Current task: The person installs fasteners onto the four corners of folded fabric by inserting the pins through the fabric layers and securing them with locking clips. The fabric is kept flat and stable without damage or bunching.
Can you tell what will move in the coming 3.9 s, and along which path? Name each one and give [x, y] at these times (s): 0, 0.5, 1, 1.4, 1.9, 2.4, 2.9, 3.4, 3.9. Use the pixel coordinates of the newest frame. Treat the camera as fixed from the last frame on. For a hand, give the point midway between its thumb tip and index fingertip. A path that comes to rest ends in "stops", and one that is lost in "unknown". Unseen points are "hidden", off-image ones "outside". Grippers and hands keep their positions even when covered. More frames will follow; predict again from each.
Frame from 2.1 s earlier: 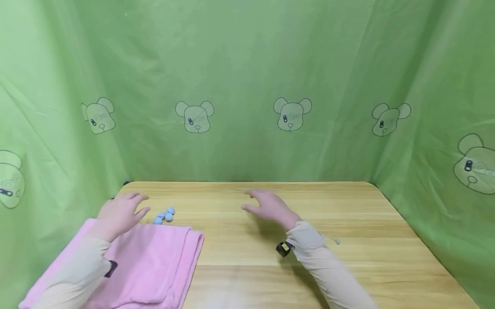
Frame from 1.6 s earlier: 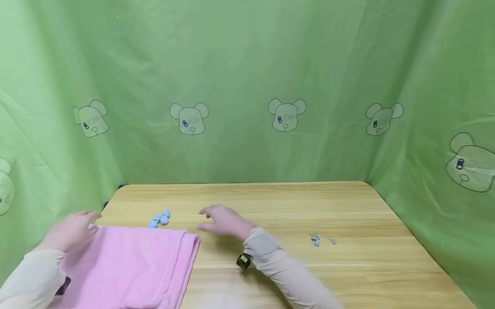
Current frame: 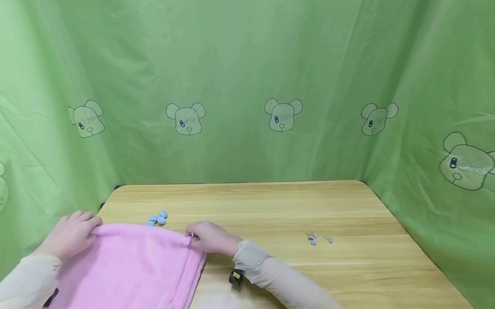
folded pink fabric: [128, 267] [153, 265] [194, 260] [225, 255] [241, 242] [241, 236] stops
left hand: [115, 229] [134, 225] [167, 220] [197, 214] [213, 204] [213, 201] [210, 196] [216, 194] [261, 223]
right hand: [202, 241] [225, 237] [260, 228] [290, 220] [300, 206] [292, 200] [295, 197] [317, 208] [324, 233]

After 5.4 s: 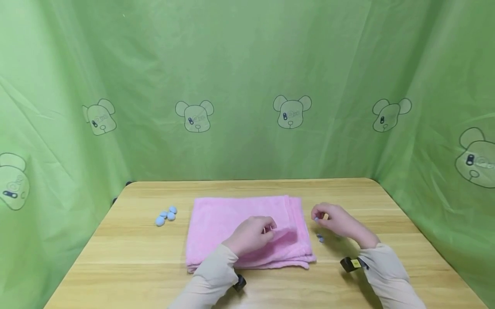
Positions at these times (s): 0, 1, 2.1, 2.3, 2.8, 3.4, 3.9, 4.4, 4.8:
small fastener pin: [316, 219] [274, 221] [269, 220] hidden hidden hidden hidden hidden hidden
left hand: [287, 231] [270, 209] [278, 213] [281, 214] [285, 216] [244, 213] [197, 203] [188, 208] [187, 207]
right hand: [326, 219] [284, 220] [282, 208] [283, 205] [282, 210] [283, 212] stops

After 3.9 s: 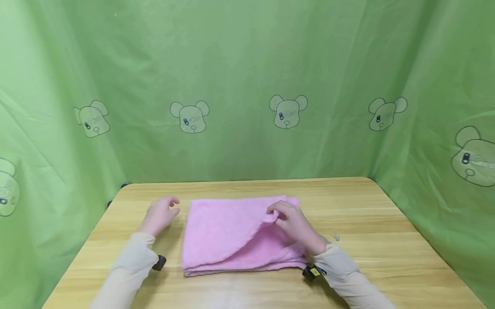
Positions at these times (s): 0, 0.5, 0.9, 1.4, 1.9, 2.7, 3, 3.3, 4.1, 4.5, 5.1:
round blue locking clip: [170, 211] [170, 210] [171, 210] [179, 199] [207, 188] [252, 203] [259, 208] [260, 209] [262, 211] stops
left hand: [193, 205] [184, 210] [184, 208] [194, 196] [223, 185] [264, 199] [271, 206] [272, 207] [273, 209] stops

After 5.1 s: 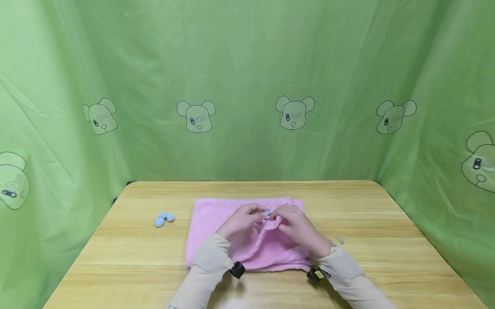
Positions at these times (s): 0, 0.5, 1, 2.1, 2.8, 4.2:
round blue locking clip: [268, 214] [267, 214] [269, 214] [249, 206] [242, 208] [242, 208]
left hand: [280, 213] [274, 205] [281, 227] [256, 202] [244, 200] [302, 252]
right hand: [284, 220] [284, 219] [285, 220] [329, 214] [350, 240] [347, 242]

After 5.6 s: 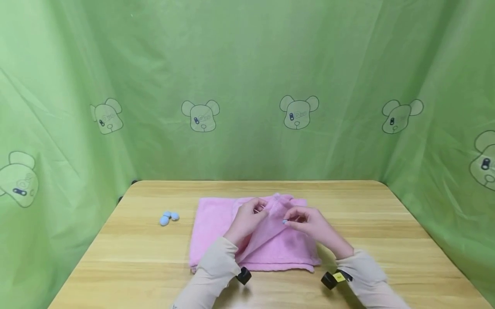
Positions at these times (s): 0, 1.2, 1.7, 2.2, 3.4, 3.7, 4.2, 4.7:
left hand: [281, 208] [290, 216] [291, 217] [292, 218] [293, 220] [287, 218] [243, 208] [200, 210]
right hand: [296, 219] [297, 208] [294, 214] [294, 216] [299, 218] stops

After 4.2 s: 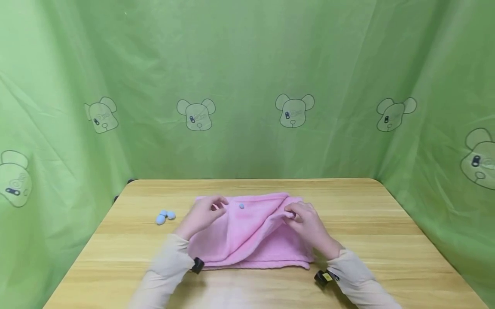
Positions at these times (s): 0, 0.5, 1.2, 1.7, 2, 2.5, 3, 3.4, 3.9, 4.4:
round blue locking clip: [171, 215] hidden hidden [179, 212] [188, 206] [221, 196] [251, 196] [262, 201] [269, 205] [271, 207]
left hand: [239, 207] [196, 209] [188, 216] [195, 212] [205, 204] [237, 195] [266, 195] [276, 200] [283, 206] [285, 208]

